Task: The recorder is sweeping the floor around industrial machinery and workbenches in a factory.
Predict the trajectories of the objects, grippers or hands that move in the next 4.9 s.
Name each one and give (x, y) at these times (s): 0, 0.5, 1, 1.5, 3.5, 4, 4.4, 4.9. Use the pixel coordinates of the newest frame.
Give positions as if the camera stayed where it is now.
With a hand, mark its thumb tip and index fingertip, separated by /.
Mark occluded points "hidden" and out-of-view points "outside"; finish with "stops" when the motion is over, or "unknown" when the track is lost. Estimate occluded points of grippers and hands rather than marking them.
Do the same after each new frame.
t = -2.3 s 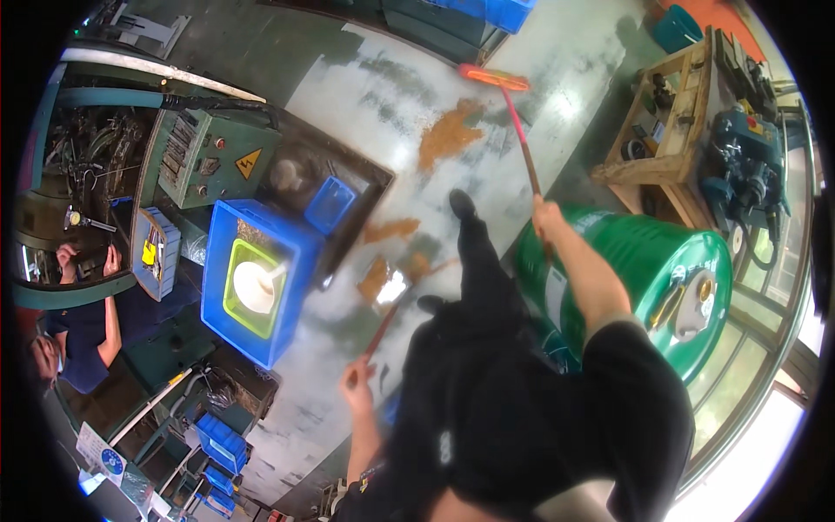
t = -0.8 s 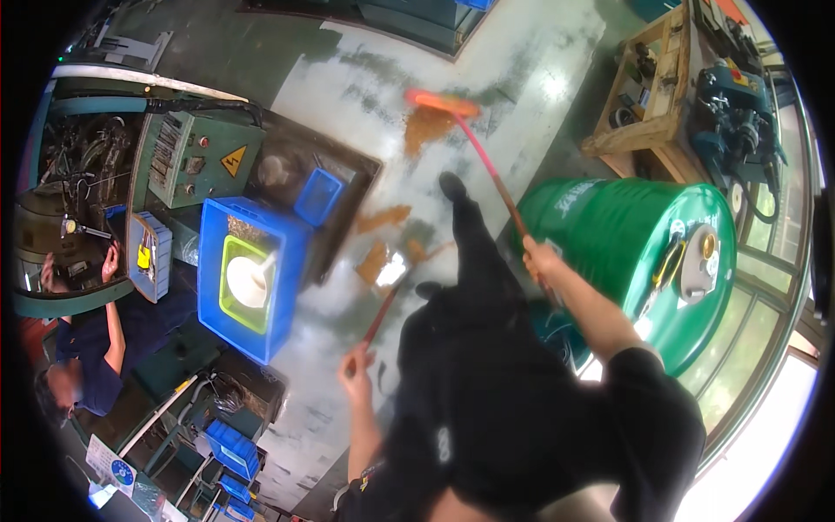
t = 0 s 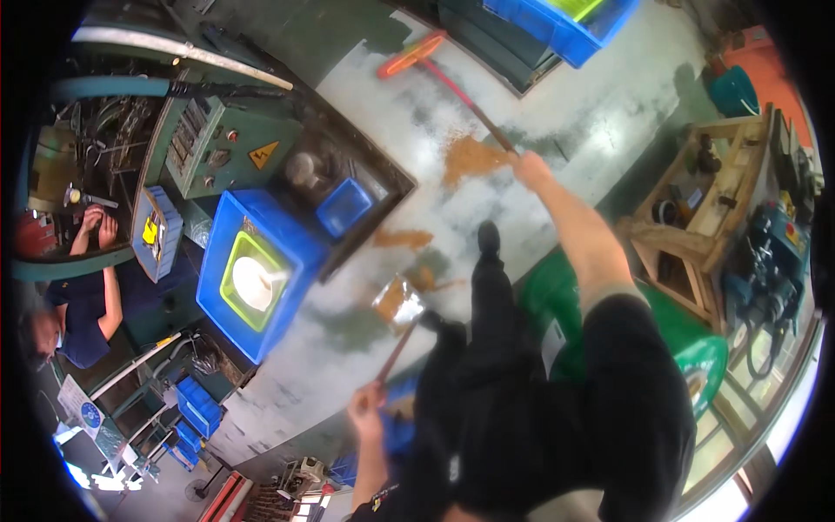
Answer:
broom with orange head and pink handle: (414, 55) (463, 114) (420, 272) (495, 178) (539, 193) (586, 189) (558, 191) (550, 225)
long-handled metal dustpan: (398, 304) (402, 307) (364, 366) (360, 372) (373, 378) (374, 377) (386, 371) (380, 370)
left hand: (371, 389)/(377, 390) (371, 391)/(375, 390) (351, 410)/(355, 406) (353, 415)/(356, 411) (355, 430)/(358, 429) (358, 431)/(361, 429) (364, 429)/(367, 425) (364, 422)/(368, 422)
right hand: (505, 156)/(516, 168) (536, 251)/(537, 271) (510, 382)/(511, 403) (523, 300)/(519, 305) (543, 293)/(534, 314) (541, 271)/(528, 288) (526, 275)/(519, 288) (523, 327)/(513, 344)

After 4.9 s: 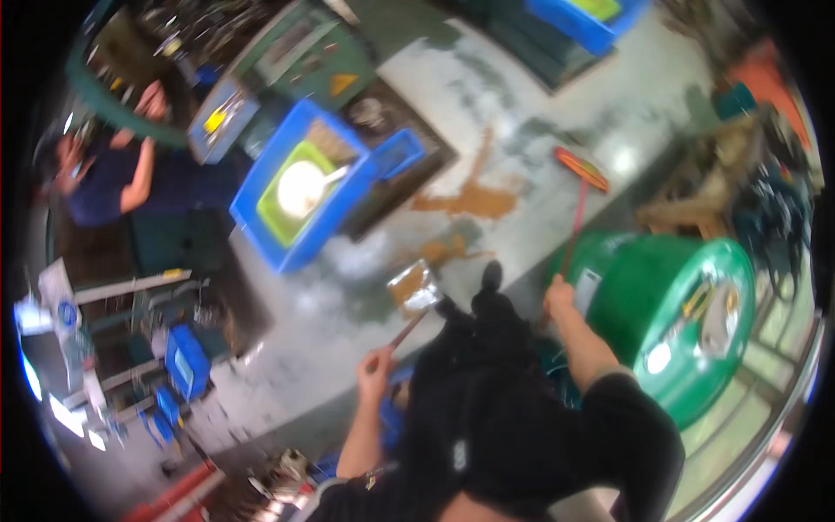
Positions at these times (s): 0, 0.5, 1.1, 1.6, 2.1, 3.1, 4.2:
broom with orange head and pink handle: (583, 171) (497, 99) (470, 181) (478, 158) (436, 201) (419, 206) (414, 216)
long-handled metal dustpan: (415, 288) (400, 286) (368, 309) (353, 311) (336, 284) (333, 282) (332, 297)
left hand: (385, 350)/(388, 353) (388, 348)/(392, 349) (375, 356)/(381, 356) (366, 349)/(370, 349) (343, 333)/(347, 330) (321, 337)/(323, 336) (325, 343)/(327, 342)
right hand: (559, 273)/(548, 290) (538, 209)/(542, 230) (568, 297)/(572, 315) (543, 269)/(551, 280) (507, 326)/(518, 335) (445, 345)/(452, 358) (438, 350)/(448, 362)

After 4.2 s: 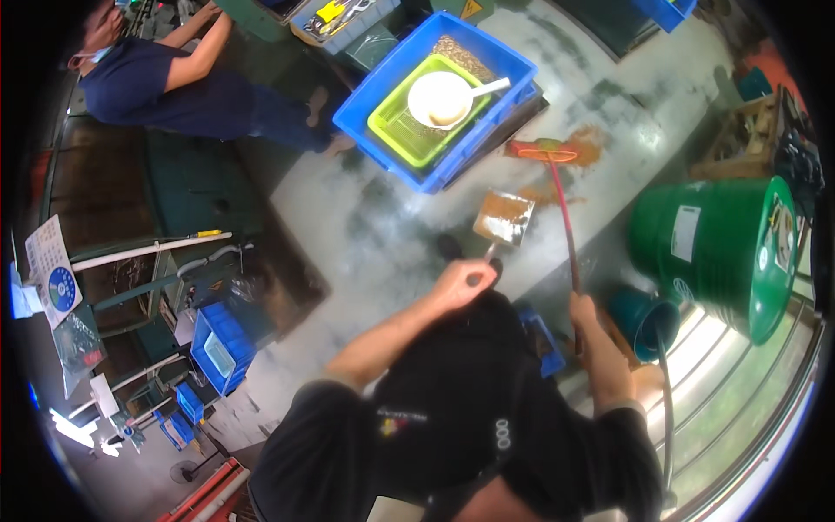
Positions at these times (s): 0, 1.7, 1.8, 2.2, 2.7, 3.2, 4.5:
broom with orange head and pink handle: (544, 153) (613, 103) (616, 96) (628, 70) (602, 136) (601, 153) (677, 130)
long-handled metal dustpan: (504, 218) (467, 215) (465, 215) (448, 216) (436, 219) (465, 217) (627, 182)
left hand: (492, 277)/(492, 276) (415, 247)/(412, 248) (414, 248)/(411, 249) (408, 247)/(408, 247) (405, 253)/(404, 252) (428, 260)/(426, 259) (626, 214)/(623, 213)
right hand: (573, 291)/(576, 305) (579, 259)/(575, 277) (593, 246)/(584, 266) (611, 185)/(604, 208) (567, 277)/(557, 291) (556, 270)/(539, 285) (655, 269)/(644, 284)

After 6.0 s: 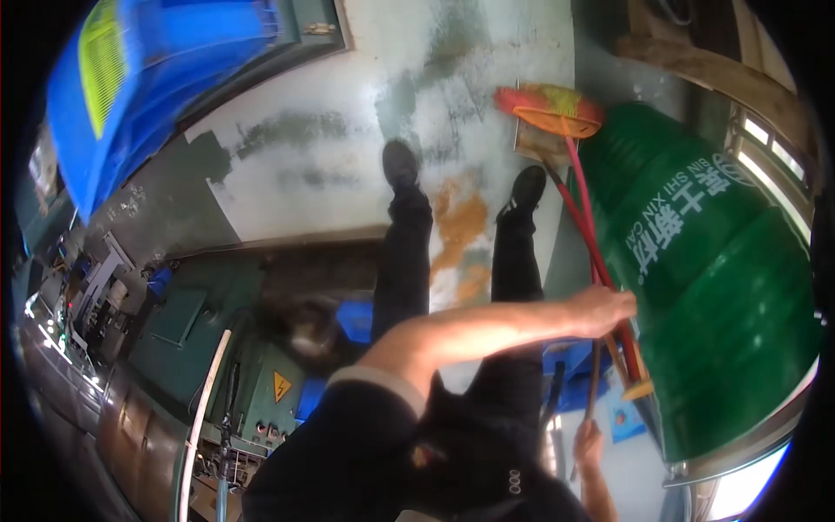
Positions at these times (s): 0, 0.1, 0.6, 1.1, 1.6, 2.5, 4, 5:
broom with orange head and pink handle: (552, 112) (550, 109) (556, 119) (549, 114) (559, 111) (655, 242) (620, 211) (572, 267)
short thin metal rod: hidden hidden (452, 57) (479, 98) (405, 206) hidden hidden (391, 511)
left hand: (615, 316)/(628, 313) (612, 296)/(623, 291) (444, 70)/(441, 66) (484, 111)/(485, 112) (436, 247)/(452, 217) (703, 421)/(708, 406) unknown
right hand: (585, 422)/(583, 429) (586, 423)/(582, 432) (578, 434)/(577, 439) (582, 431)/(582, 436) (614, 397)/(612, 394) (590, 372)/(583, 369) (639, 367)/(636, 368) (678, 261)/(683, 276)

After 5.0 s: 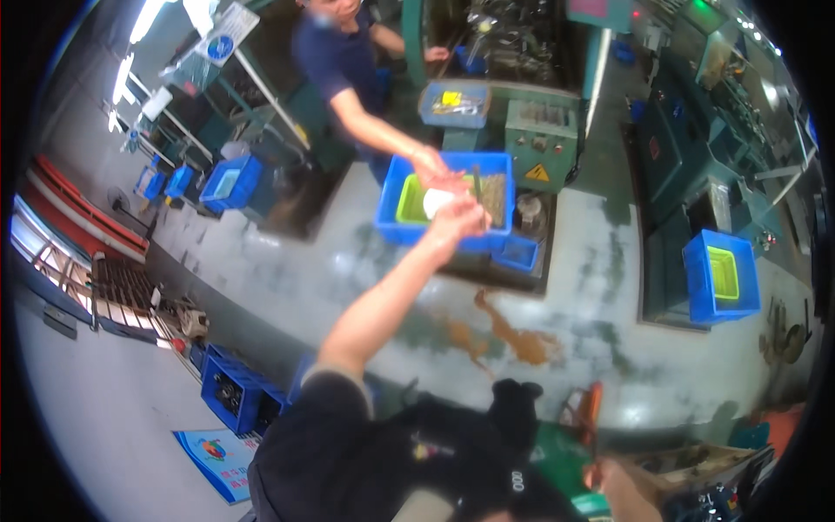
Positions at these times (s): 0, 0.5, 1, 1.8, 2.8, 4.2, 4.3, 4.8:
broom with orange head and pink handle: (594, 405) (580, 406) (580, 406) (621, 395) (667, 404) (668, 400) (656, 392) (643, 385)
long-handled metal dustpan: (574, 410) (574, 410) (574, 410) (575, 407) (557, 387) (502, 357) (500, 352) (495, 346)
short thin metal rod: (478, 191) (415, 162) hidden hidden hidden hidden hidden hidden
left hand: (488, 209)/(489, 209) (417, 200)/(419, 197) (464, 338)/(464, 337) (569, 449)/(594, 434) (558, 423)/(558, 416) (465, 385)/(468, 381) (466, 383)/(469, 379) (456, 374)/(461, 371)
right hand: (594, 462)/(583, 470) (602, 450)/(589, 461) (595, 456)/(584, 467) (595, 469)/(588, 476) (628, 456)/(619, 458) (606, 418)/(593, 421) (579, 419)/(565, 418) (552, 410)/(535, 410)

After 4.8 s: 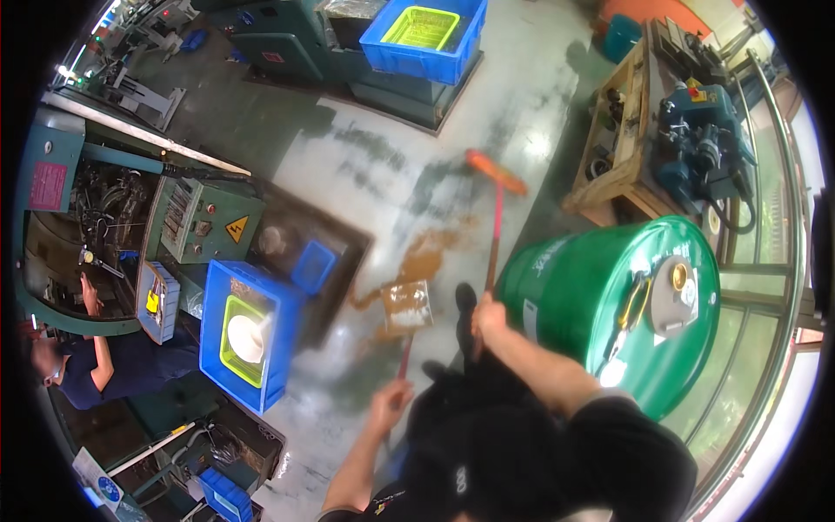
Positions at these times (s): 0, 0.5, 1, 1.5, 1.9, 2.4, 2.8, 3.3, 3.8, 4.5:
broom with orange head and pink handle: (497, 174) (536, 98) (446, 202) (450, 235) (441, 268) (467, 194) (472, 111) (422, 191) (344, 134) (418, 187)
long-handled metal dustpan: (407, 305) (413, 286) (413, 301) (402, 326) (390, 324) (399, 316) (402, 291) (399, 315) (398, 307) (395, 296)
left hand: (411, 396)/(409, 389) (423, 383)/(422, 378) (422, 396)/(420, 389) (412, 437)/(411, 431) (414, 416)/(414, 414) (412, 397)/(412, 394) (420, 388)/(417, 381) (417, 404)/(415, 398) (421, 396)/(419, 391) (420, 395)/(418, 390)
right hand: (485, 291)/(478, 312) (531, 172)/(527, 187) (473, 339)/(472, 354) (516, 370)/(516, 385) (512, 364)/(512, 378) (491, 306)/(498, 308) (482, 206)/(486, 201) (501, 301)/(511, 308) (444, 187)/(458, 190) (515, 286)/(522, 305)

